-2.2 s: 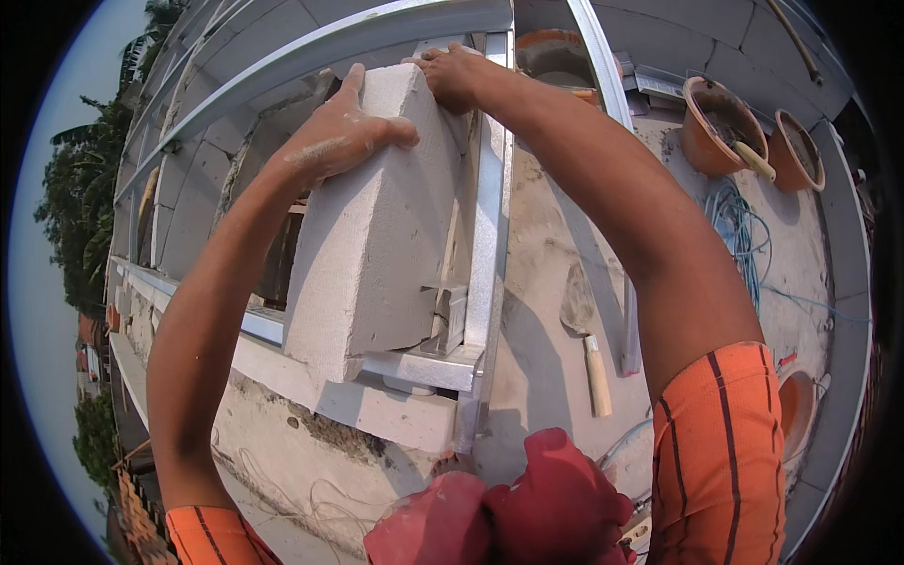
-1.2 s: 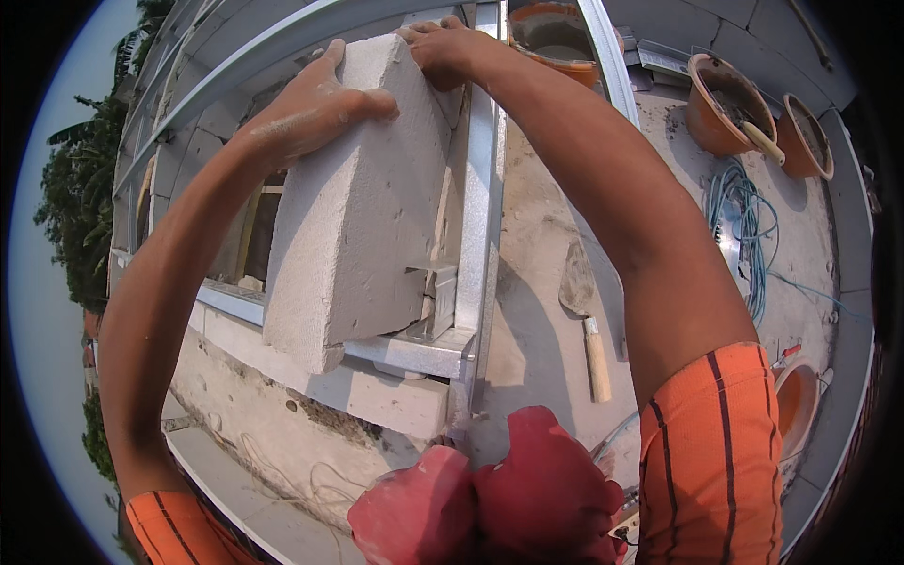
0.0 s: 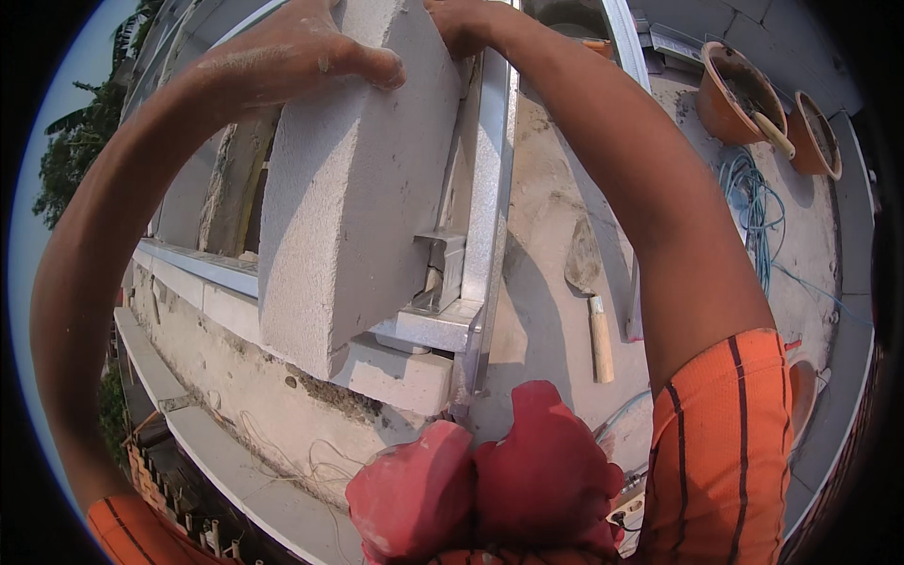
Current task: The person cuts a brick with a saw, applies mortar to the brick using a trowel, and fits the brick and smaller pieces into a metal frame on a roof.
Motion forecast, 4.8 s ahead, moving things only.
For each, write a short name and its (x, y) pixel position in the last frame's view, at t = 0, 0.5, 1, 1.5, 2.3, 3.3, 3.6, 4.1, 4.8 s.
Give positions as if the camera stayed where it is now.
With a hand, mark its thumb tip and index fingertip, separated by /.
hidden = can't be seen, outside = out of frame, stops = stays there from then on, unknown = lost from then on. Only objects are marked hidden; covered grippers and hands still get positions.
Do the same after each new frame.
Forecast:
large white concrete brick: (353, 184) (190, 295) (636, 343) (756, 400) (662, 291) (684, 309) (690, 320) stops
hand saw with orange handle: (739, 219) (739, 219) (739, 219) (739, 219) (732, 406) (707, 393) (701, 405) (698, 333) (696, 310)
left hand: (371, 82)/(343, 15) (191, 400)/(133, 49) unknown
right hand: (442, 53)/(398, 25) (489, 64)/(457, 5) (649, 289)/(680, 255) (711, 384)/(741, 377) (683, 465)/(690, 460) (637, 478)/(640, 468) (627, 487)/(631, 482) (667, 420)/(675, 407) (672, 396)/(701, 378)

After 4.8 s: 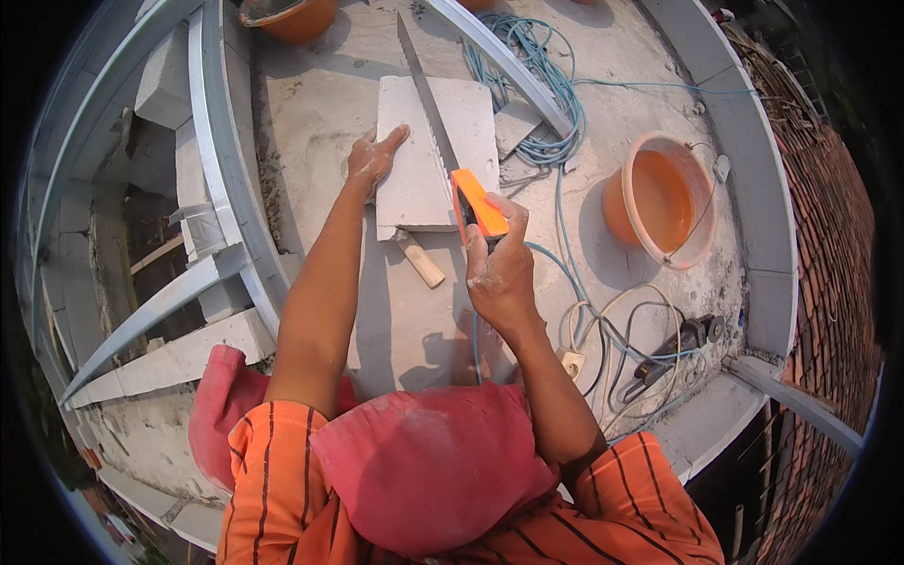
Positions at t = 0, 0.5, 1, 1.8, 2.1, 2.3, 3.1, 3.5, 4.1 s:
large white concrete brick: (435, 155) (434, 155) (428, 147) (428, 147) (427, 136) (417, 136) (418, 142) (426, 141) (425, 144)
hand saw with orange handle: (444, 141) (436, 136) (427, 147) (448, 110) (417, 108) (396, 111) (405, 164) (415, 145) (418, 155)
trowel with wooden handle: (410, 250) (410, 250) (400, 230) (298, 225) stops
left hand: (407, 131)/(391, 137) (408, 130)/(386, 136) (362, 189)/(363, 196) (338, 188)/(301, 189) (426, 211)/(376, 181) (434, 216)/(373, 162) (418, 218)/(380, 153) (413, 211)/(396, 141) (411, 215)/(393, 142)
right hand: (472, 232)/(496, 199) (472, 218)/(489, 191) (498, 218)/(513, 195) (457, 195)/(483, 169) (447, 191)/(470, 162) (466, 182)/(485, 151) (481, 237)/(500, 205) (472, 213)/(487, 184) (471, 229)/(490, 200)

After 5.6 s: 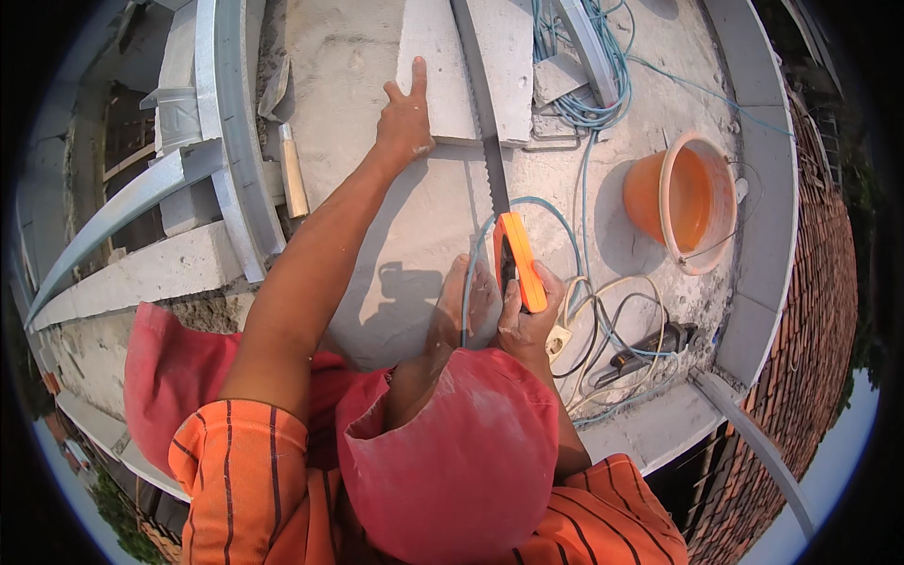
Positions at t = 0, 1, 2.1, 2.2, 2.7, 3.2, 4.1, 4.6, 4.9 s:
large white concrete brick: (463, 68) (463, 30) (434, 24) (428, 24) (424, 51) (420, 50) (442, 48) (434, 52) (418, 61)
hand saw with orange handle: (492, 148) (463, 19) (456, 54) (452, 50) (462, 137) (440, 88) (442, 38) (445, 61) (463, 155)
left hand: (415, 139)/(416, 57) (423, 118)/(403, 40) (410, 101)/(394, 34) (408, 106)/(390, 41) (397, 134)/(381, 62) (395, 133)/(375, 60) (403, 132)/(391, 56) (404, 131)/(391, 59) (395, 129)/(377, 59)
right hand: (509, 285)/(536, 264) (480, 114)/(508, 89) (487, 162)/(507, 138) (496, 159)/(516, 137) (499, 274)/(516, 247) (471, 202)/(488, 180) (459, 96)/(481, 77) (465, 137)/(485, 116) (506, 291)/(519, 265)

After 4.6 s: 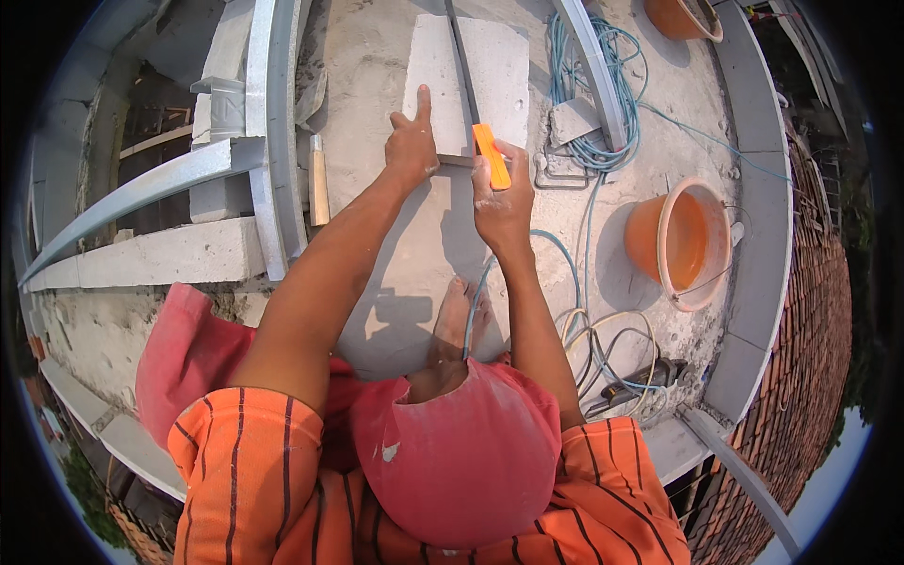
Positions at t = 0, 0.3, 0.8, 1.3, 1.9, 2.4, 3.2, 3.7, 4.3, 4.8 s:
large white concrete brick: (465, 89) (455, 91) (455, 87) (466, 84) (463, 87) (462, 83) (457, 86) (457, 86) (463, 86) (443, 80)
hand saw with orange handle: (470, 96) (480, 186) (465, 108) (465, 108) (478, 152) (470, 100) (481, 187) (482, 189) (483, 182) (453, 133)
left hand: (424, 158)/(418, 87) (415, 155)/(406, 86) (418, 153)/(408, 82) (431, 158)/(418, 87) (425, 154)/(410, 86) (424, 151)/(413, 83) (418, 150)/(411, 87) (418, 153)/(410, 86) (422, 153)/(412, 88) (415, 146)/(400, 81)
right hand: (484, 170)/(503, 151) (510, 313)/(523, 291) (525, 248)/(542, 229) (546, 283)/(562, 271) (501, 262)/(515, 238) (491, 187)/(506, 166) (500, 285)/(514, 259) (504, 300)/(518, 273) (509, 292)/(518, 269) (475, 222)/(492, 193)

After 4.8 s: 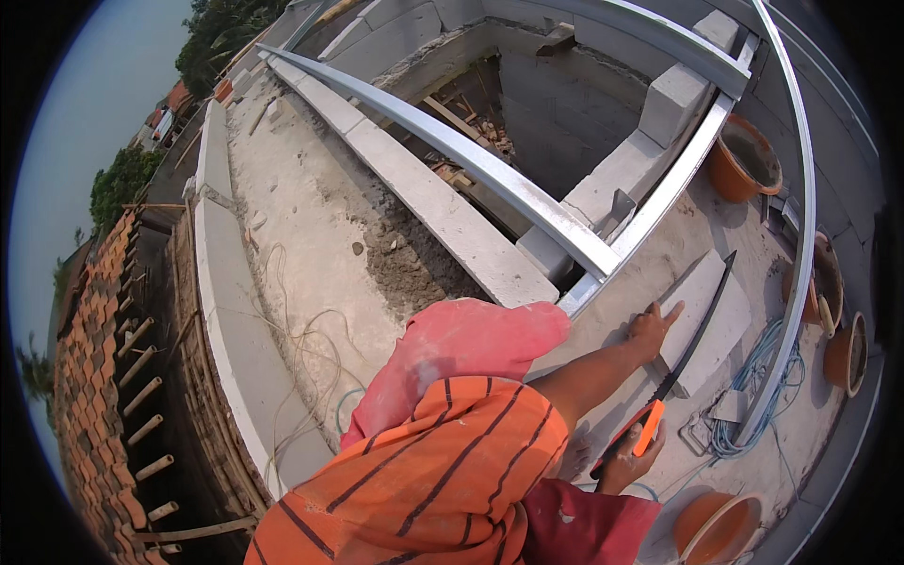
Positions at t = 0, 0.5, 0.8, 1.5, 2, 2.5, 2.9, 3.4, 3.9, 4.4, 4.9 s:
hand saw with orange handle: (681, 364) (674, 403) (697, 355) (670, 379) (691, 347) (688, 353) (688, 352) (674, 397) (659, 402) (649, 410) (655, 403)
right hand: (646, 427)/(665, 419) (629, 476)/(643, 463) (678, 417)/(688, 407) (639, 453)/(655, 444) (669, 414)/(684, 407) (665, 418)/(677, 410) (668, 417)/(682, 406) (639, 462)/(653, 451) (617, 478)/(635, 467) (606, 485)/(624, 475) (612, 477)/(632, 468)

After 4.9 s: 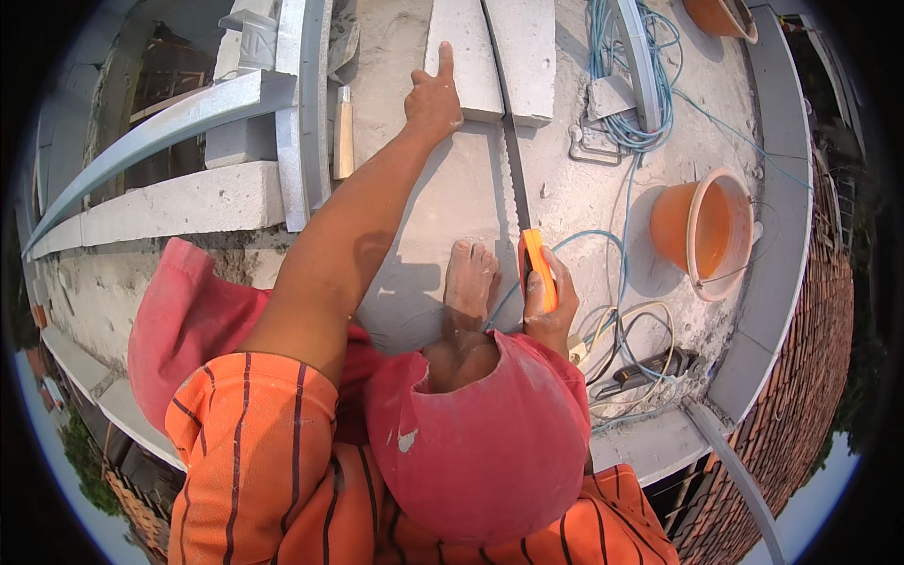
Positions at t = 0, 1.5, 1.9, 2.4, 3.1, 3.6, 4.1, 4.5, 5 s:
large white concrete brick: (490, 56) (494, 47) (499, 49) (500, 49) (481, 32) (481, 35) (480, 37) (483, 37) (469, 24)
hand saw with orange handle: (513, 153) (504, 89) (505, 71) (509, 96) (494, 72) (490, 70) (489, 68) (500, 123) (503, 113)
left hand: (445, 113)/(439, 49) (449, 110)/(442, 44) (449, 116)/(448, 48) (448, 109)/(447, 45) (440, 96)/(434, 33) (437, 99)/(433, 35) (440, 100)/(433, 34) (438, 96)/(432, 33) (441, 99)/(393, 37)
right hand: (531, 262)/(543, 237) (519, 177)/(530, 155) (519, 149)/(527, 130) (527, 191)/(534, 171) (517, 165)/(525, 143) (505, 142)/(515, 121) (506, 157)/(516, 134) (513, 234)/(525, 206) (545, 197)/(542, 182)

